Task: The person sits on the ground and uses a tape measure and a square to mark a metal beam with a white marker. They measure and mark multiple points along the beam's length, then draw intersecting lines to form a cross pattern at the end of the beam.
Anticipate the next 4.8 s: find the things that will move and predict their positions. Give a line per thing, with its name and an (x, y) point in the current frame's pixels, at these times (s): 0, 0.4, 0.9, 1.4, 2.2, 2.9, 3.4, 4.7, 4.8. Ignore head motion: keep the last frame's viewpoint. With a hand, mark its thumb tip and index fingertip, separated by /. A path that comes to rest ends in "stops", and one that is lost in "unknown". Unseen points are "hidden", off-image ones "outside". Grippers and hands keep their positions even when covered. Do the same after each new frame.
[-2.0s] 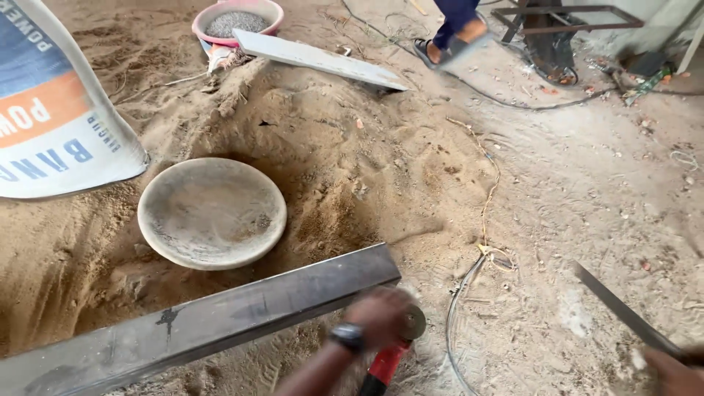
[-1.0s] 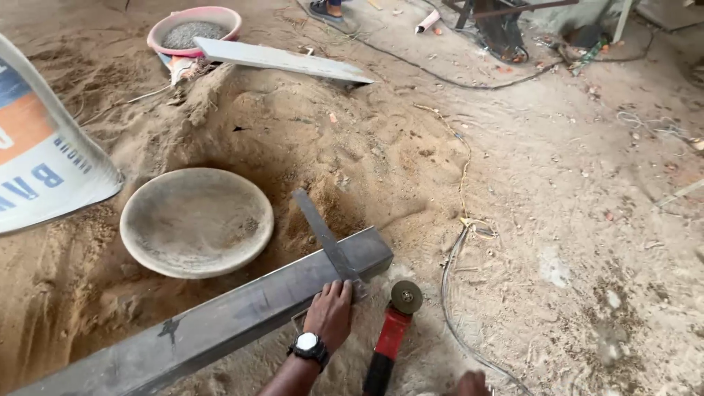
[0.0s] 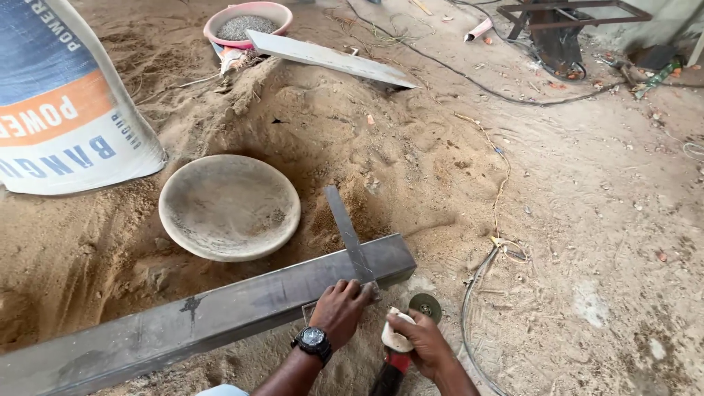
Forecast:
white and green tape measure: (397, 332) (386, 319) (379, 327) (465, 392) (447, 253) (449, 258) (448, 259) (452, 260) (460, 263)
right hand: (394, 312)/(394, 311) (375, 309)/(381, 303) (369, 316)/(376, 311) (468, 385)/(464, 383) (447, 255)/(434, 257) (444, 260)/(434, 259) (443, 260)/(431, 259) (442, 261)/(435, 261) (451, 278)/(443, 266)

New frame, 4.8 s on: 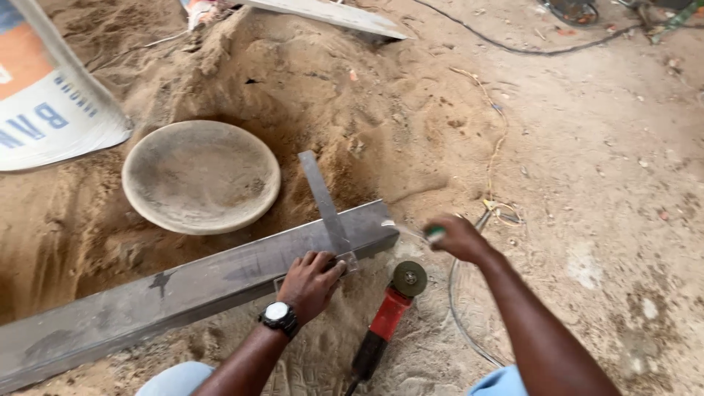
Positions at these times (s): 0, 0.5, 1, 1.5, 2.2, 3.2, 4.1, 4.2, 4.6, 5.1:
white and green tape measure: (436, 233) (499, 352) (499, 352) (499, 352) (499, 352) (499, 352) (499, 352) (499, 352) (499, 352) (506, 315)
small white chalk marker: hidden hidden (340, 215) (337, 213) (357, 230) (370, 260) (415, 280) (420, 283) hidden hidden
right hand: (430, 249)/(423, 237) (449, 248)/(441, 241) (344, 215)/(346, 209) (340, 213)/(341, 210) (365, 242)/(360, 241) (374, 270)/(373, 273) (396, 302)/(396, 307) (427, 280)/(433, 285) (504, 359)/(518, 327) (508, 289)/(497, 285)

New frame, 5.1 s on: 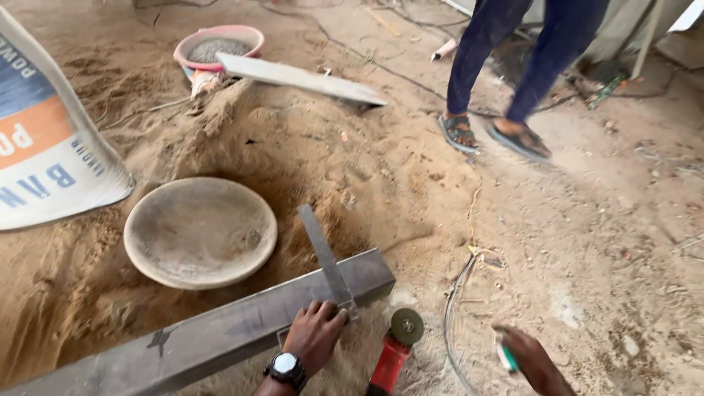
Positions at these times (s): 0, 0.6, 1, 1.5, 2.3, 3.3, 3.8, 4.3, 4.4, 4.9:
white and green tape measure: (507, 354) (380, 309) (370, 301) (396, 334) (392, 333) (386, 342) (457, 303) (442, 279) (434, 278) (426, 278)
left hand: (341, 329)/(345, 313) (341, 323)/(345, 312) (338, 325)/(354, 304) (340, 324)/(352, 300) (330, 330)/(359, 306) (333, 330)/(362, 306) (333, 330)/(342, 307) (327, 330)/(343, 307) stops
right hand: (504, 334)/(493, 331) (368, 308)/(375, 302) (361, 294)/(365, 292) (385, 334)/(382, 327) (380, 327)/(379, 319) (377, 334)/(378, 327) (448, 319)/(442, 309) (438, 278)/(429, 282) (431, 273)/(421, 279) (432, 274)/(410, 277)

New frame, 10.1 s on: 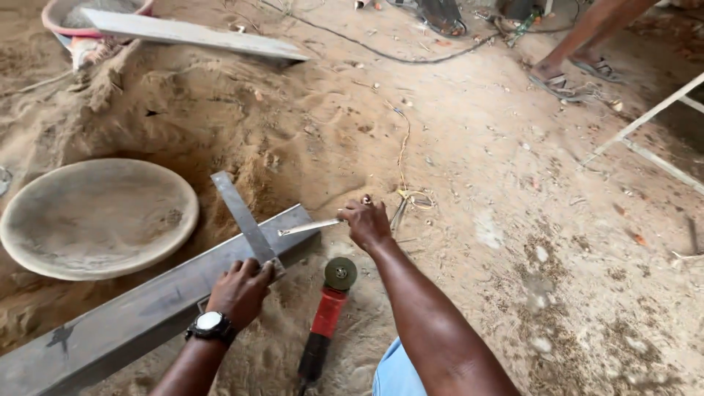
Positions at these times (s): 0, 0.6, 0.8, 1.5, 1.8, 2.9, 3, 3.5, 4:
white and green tape measure: (354, 218) (349, 213) (355, 195) (364, 197) (368, 198) (356, 222) (356, 222) (361, 217) (433, 276)
right hand: (358, 222)/(338, 219) (350, 216)/(335, 215) (348, 197)/(337, 189) (372, 157)/(360, 156) (359, 197)/(355, 201) (354, 222)/(343, 226) (353, 221)/(343, 225) (357, 226)/(348, 218) (430, 282)/(412, 271)

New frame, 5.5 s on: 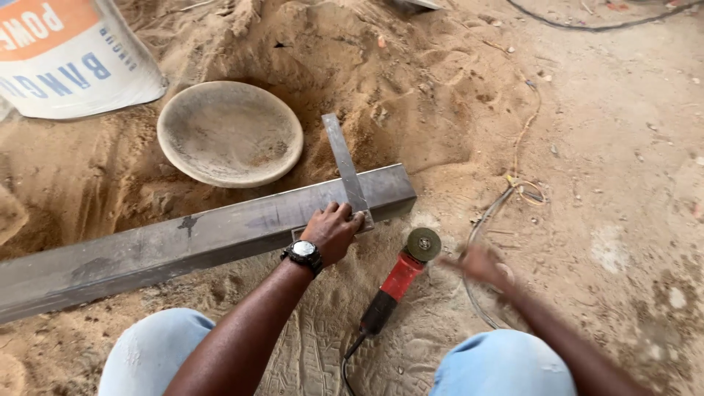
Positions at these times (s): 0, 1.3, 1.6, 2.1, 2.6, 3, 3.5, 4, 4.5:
steel try square: (351, 181) (349, 182) (328, 186) (286, 182) (277, 177) stops
white and green tape measure: (503, 272) (503, 272) (503, 272) (503, 272) (488, 271) (479, 198) (384, 221) (312, 175) (310, 174)
red and black angle grinder: (400, 276) (600, 355) (606, 362) (593, 324) stops
left hand: (350, 229)/(361, 211) (352, 236)/(359, 216) (328, 237)/(337, 218) (281, 226)/(289, 210) (272, 230)/(280, 199) (377, 250)/(382, 209) (401, 233)/(379, 203) (321, 180)/(320, 176) (317, 180)/(315, 174)
right hand: (440, 263)/(461, 263) (574, 361)/(614, 368) (566, 357)/(619, 355) (485, 303)/(517, 279) (487, 291)/(492, 255) (462, 205)/(483, 201) (388, 208)/(385, 211) (401, 163)/(403, 167) (398, 158)/(400, 163)

